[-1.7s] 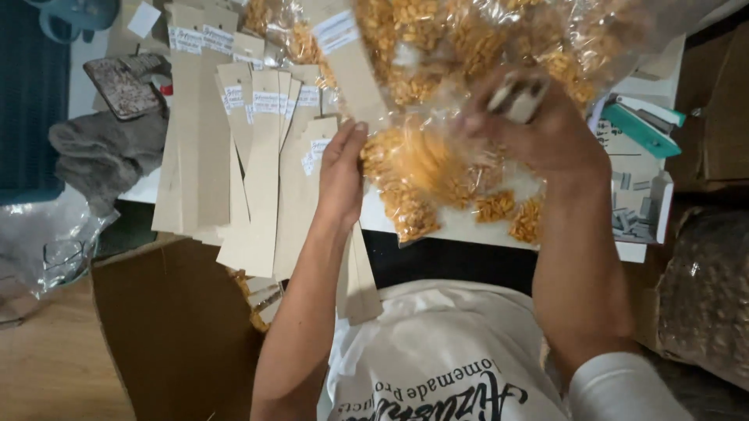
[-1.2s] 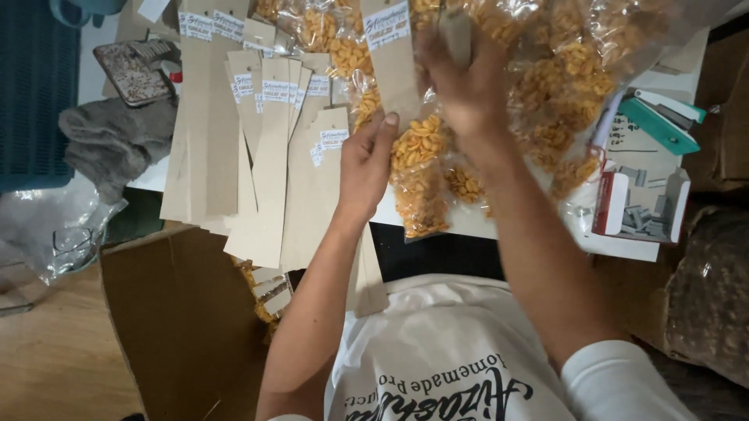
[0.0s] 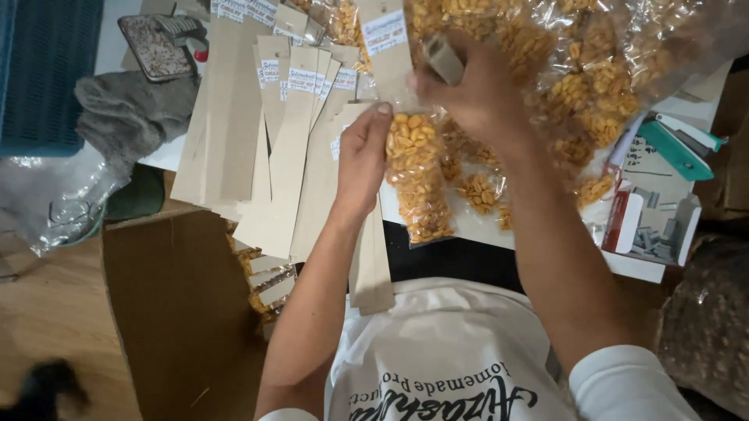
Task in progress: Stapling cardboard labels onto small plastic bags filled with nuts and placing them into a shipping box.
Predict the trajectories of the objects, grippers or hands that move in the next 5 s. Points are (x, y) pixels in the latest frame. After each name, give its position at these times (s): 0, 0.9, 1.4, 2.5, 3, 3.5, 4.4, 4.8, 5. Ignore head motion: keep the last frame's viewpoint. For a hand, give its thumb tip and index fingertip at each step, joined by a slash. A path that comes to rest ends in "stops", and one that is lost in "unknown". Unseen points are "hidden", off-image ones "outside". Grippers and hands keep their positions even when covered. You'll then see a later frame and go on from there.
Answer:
small grey stapler: (444, 58) (470, 40) (454, 49) hidden hidden hidden (447, 90) (456, 106) (457, 91)
labelled cardboard strip with nut bags: (401, 115) (379, 118) (389, 117) (363, 167) (199, 220) hidden hidden hidden hidden
labelled cardboard strip: (362, 210) (362, 210) (362, 210) (362, 210) (362, 210) (362, 210) (349, 184) (268, 100) (266, 80)
small plastic bag of nuts: (412, 134) (385, 132) (396, 136) hidden hidden hidden hidden hidden hidden
small plastic bag of nuts: hidden hidden (440, 80) (382, 204) (224, 227) hidden hidden hidden hidden
left hand: (387, 107)/(397, 134) (357, 103)/(351, 95) (367, 102)/(367, 88) (336, 182)/(352, 182) (192, 230)/(213, 228) (297, 265)/(301, 262) (348, 275)/(339, 264) (315, 203)/(303, 187) (313, 169)/(320, 176)
right hand: (411, 80)/(427, 79) (464, 57)/(470, 21) (427, 78)/(414, 50) (430, 40)/(427, 68) unknown

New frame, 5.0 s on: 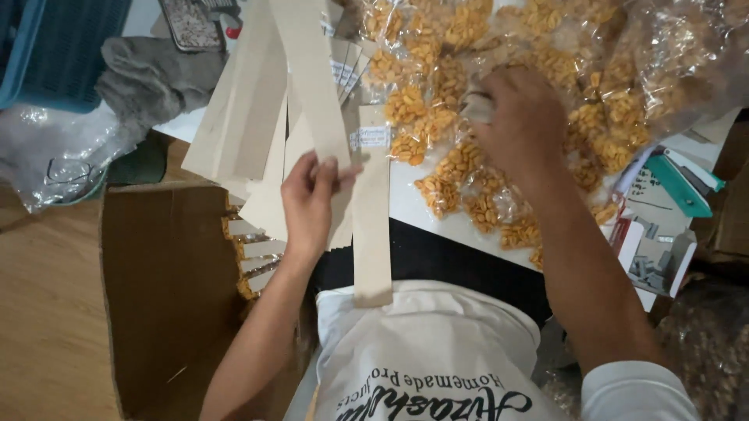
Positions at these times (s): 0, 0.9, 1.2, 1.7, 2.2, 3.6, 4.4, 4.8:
small grey stapler: (477, 105) (445, 100) (462, 66) (462, 70) (463, 74) (437, 96) (493, 80) (451, 118)
labelled cardboard strip: (311, 68) (382, 52) (387, 44) (384, 31) (325, 4) (378, 30) (411, 31) (415, 52)
small plastic bag of nuts: hidden (404, 154) (402, 148) (384, 142) (370, 137) hidden hidden hidden
small plastic bag of nuts: hidden hidden hidden hidden (415, 134) (398, 142) (419, 168) (416, 165)
left hand: (331, 161)/(335, 169) (396, 129)/(407, 117) (389, 120)/(405, 116) (371, 138)/(347, 105) (355, 115)/(349, 113) (360, 104)/(392, 111) (402, 143)/(396, 151) (389, 130)/(410, 134)
right hand: (466, 113)/(473, 98) (411, 119)/(423, 110) (422, 76)/(425, 81) (396, 24)/(376, 36) (420, 93)/(423, 86) (411, 101)/(427, 108) (471, 78)/(494, 78) (433, 134)/(438, 103)

